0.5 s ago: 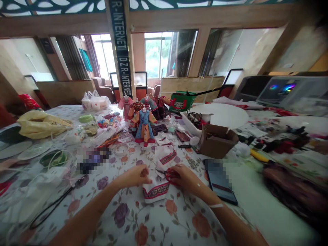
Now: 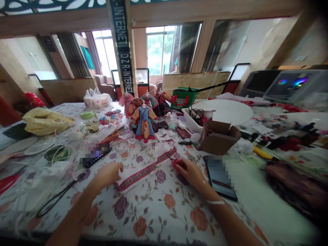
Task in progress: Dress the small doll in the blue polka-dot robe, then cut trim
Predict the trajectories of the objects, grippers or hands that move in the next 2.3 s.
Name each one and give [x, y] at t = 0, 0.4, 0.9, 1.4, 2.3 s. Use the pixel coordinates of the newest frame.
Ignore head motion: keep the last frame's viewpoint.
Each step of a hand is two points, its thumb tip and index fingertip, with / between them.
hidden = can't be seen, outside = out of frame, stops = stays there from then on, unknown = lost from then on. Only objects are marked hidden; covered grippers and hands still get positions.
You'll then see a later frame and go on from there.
white fabric strip with red patterned trim: [146, 171] [146, 168] [147, 158] [137, 171] [147, 165]
left hand: [118, 177]/[122, 173] [138, 175]/[136, 170] [135, 156]/[130, 159] [138, 160]/[141, 153] [148, 162]/[149, 149]
right hand: [176, 165]/[176, 165] [175, 166]/[174, 164] [174, 166]/[171, 163] [172, 164]/[171, 162] [152, 156]/[159, 164]

